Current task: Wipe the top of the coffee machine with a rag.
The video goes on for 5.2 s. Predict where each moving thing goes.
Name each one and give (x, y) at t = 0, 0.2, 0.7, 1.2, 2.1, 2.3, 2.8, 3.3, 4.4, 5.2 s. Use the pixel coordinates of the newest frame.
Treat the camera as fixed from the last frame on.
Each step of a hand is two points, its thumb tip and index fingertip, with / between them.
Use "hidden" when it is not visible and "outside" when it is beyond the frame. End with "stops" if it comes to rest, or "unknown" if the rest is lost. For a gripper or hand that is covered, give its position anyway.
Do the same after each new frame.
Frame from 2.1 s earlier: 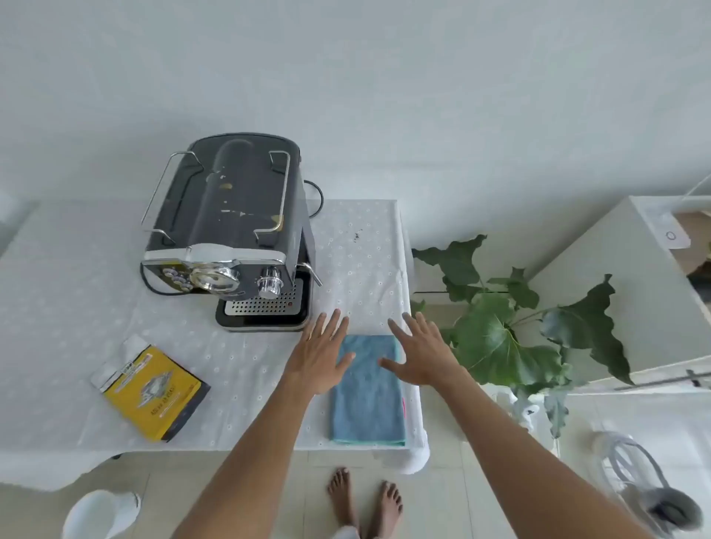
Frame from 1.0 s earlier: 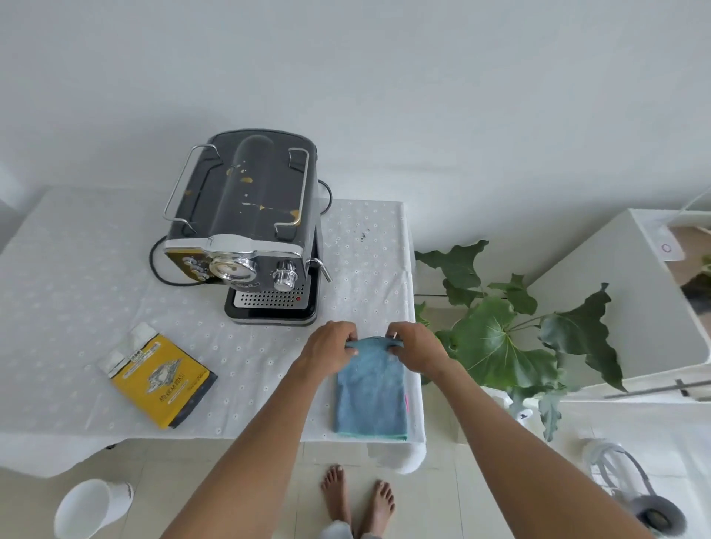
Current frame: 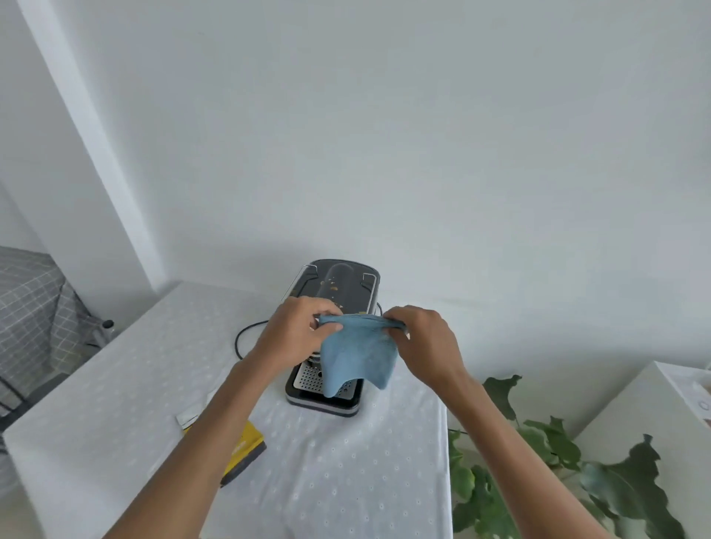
blue folded cleaning rag: (358, 350) (326, 337) (296, 305) (312, 284) (319, 284) (315, 292) (315, 291) (314, 294) (313, 288) (320, 288)
left hand: (337, 325)/(342, 323) (315, 304)/(320, 301) (304, 274)/(309, 271) (305, 254)/(309, 244) (299, 274)/(302, 257) (297, 275)/(300, 258) (298, 276)/(299, 259) (296, 276)/(299, 260) (285, 293)/(277, 275) (283, 293)/(283, 276)
right hand: (398, 326)/(383, 324) (370, 305)/(356, 297) (346, 283)/(338, 271) (329, 272)/(339, 255) (318, 282)/(328, 263) (313, 295)/(323, 271) (313, 291)/(328, 267) (310, 292)/(322, 269) (301, 290)/(296, 277) (308, 289)/(302, 276)

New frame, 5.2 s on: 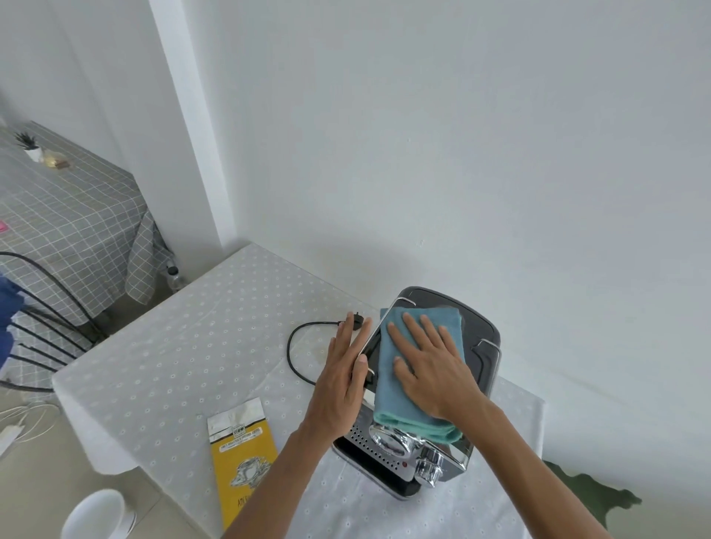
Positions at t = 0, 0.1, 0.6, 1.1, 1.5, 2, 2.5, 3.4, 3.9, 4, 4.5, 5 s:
right hand: (398, 356)/(391, 319) (392, 348)/(383, 315) (384, 357)/(369, 325) (389, 367)/(375, 331) (389, 367)/(377, 330) (387, 355)/(382, 317) (388, 361)/(371, 329) (385, 350)/(372, 321) (389, 360)/(377, 323) (389, 364)/(376, 326) (387, 360)/(373, 327) (385, 350)/(381, 318)

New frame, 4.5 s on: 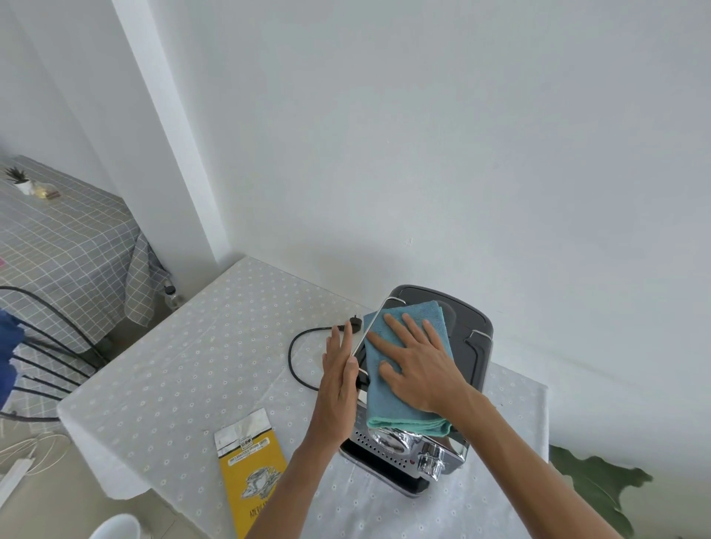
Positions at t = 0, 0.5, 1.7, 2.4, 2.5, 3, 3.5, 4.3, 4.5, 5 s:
blue folded cleaning rag: (407, 368) (407, 364) (424, 381) (424, 386) stops
left hand: (351, 355)/(349, 324) (350, 357)/(356, 325) (395, 321)/(395, 292) (393, 320)/(396, 292) (392, 320)/(395, 292) (394, 317)/(398, 289) (402, 308)/(409, 285) (414, 307)/(429, 293) stops
right hand: (382, 358)/(368, 327) (381, 349)/(374, 318) (415, 358)/(454, 336) (414, 359)/(452, 342) (409, 363)/(448, 345) (410, 348)/(459, 350) (410, 351)/(465, 356) (412, 348)/(463, 358) stops

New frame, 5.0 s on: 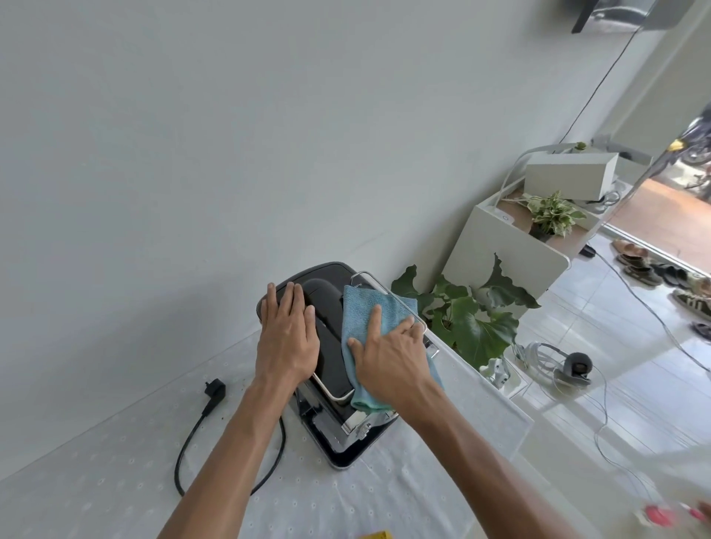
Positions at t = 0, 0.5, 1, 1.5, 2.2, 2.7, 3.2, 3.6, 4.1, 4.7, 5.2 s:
blue folded cleaning rag: (386, 348) (383, 346) (381, 348) (382, 340) (380, 341) (376, 343) (378, 342) (369, 332) (370, 339) (379, 346) (372, 342)
left hand: (307, 305)/(293, 283) (305, 305)/(291, 280) (305, 304)/(291, 280) (306, 305)/(290, 280) (306, 304)/(292, 277) (304, 305)/(290, 278) (303, 304)/(289, 279) (296, 310)/(272, 286) (288, 322)/(256, 307) (289, 334)/(259, 314) (290, 332)/(259, 314)
right hand: (353, 332)/(383, 301) (353, 326)/(385, 300) (350, 335)/(378, 301) (369, 315)/(388, 298) (359, 310)/(390, 301) (351, 322)/(385, 305) (357, 321)/(383, 301) (345, 319)/(335, 285) (347, 334)/(320, 316) (352, 342)/(327, 327) (343, 340)/(318, 323)

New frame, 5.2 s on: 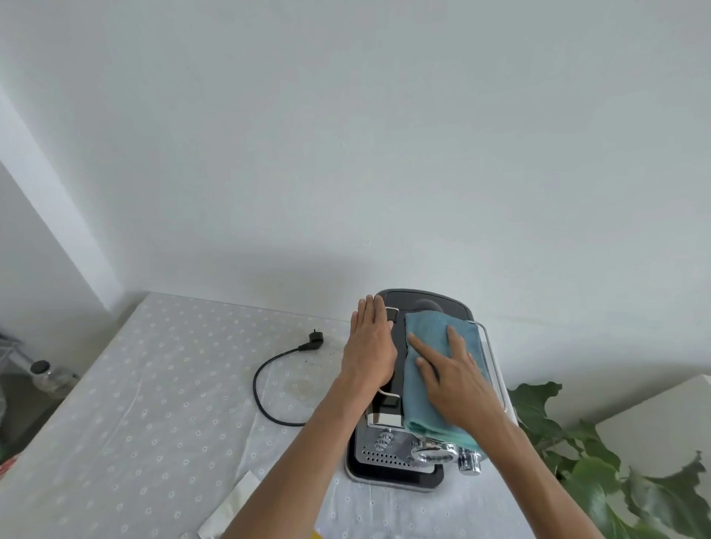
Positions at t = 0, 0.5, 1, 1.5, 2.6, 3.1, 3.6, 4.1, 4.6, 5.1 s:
blue folded cleaning rag: (442, 378) (441, 369) (436, 355) (435, 335) (438, 351) (437, 348) (440, 360) (448, 372) stops
left hand: (385, 320)/(374, 293) (385, 320)/(375, 294) (387, 318)/(375, 294) (385, 321)/(373, 296) (379, 321)/(371, 299) (381, 329)/(373, 303) (382, 332)/(374, 306) stops
right hand: (418, 355)/(410, 330) (419, 325)/(426, 295) (410, 328)/(422, 299) (415, 314)/(422, 288) (414, 332)/(416, 303) (416, 328)/(418, 301) (416, 335)/(419, 306) (431, 344)/(449, 320) (433, 342)/(466, 331) (427, 346)/(462, 332)

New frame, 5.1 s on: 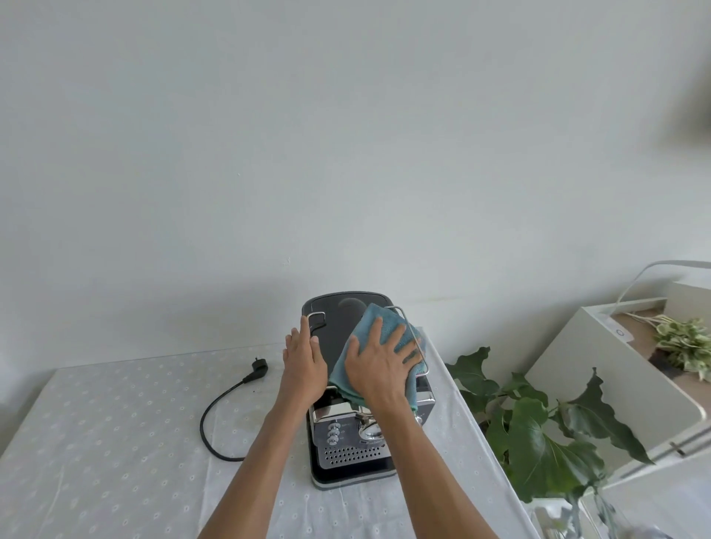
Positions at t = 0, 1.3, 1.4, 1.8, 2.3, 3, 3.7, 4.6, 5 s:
blue folded cleaning rag: (377, 356) (373, 346) (373, 345) (427, 323) (448, 419) (456, 424) (434, 347) (416, 366) (428, 391)
left hand: (312, 338)/(302, 316) (314, 340)/(304, 316) (314, 339)/(303, 316) (314, 339)/(302, 317) (336, 338)/(316, 315) (331, 347)/(305, 325) stops
right hand: (355, 336)/(383, 317) (349, 336)/(346, 311) (356, 333)/(348, 314) (440, 296)/(425, 285) (444, 392)/(425, 365) (451, 409)/(430, 369) (437, 329)/(414, 299) (418, 367)/(390, 357) (428, 389)/(389, 373)

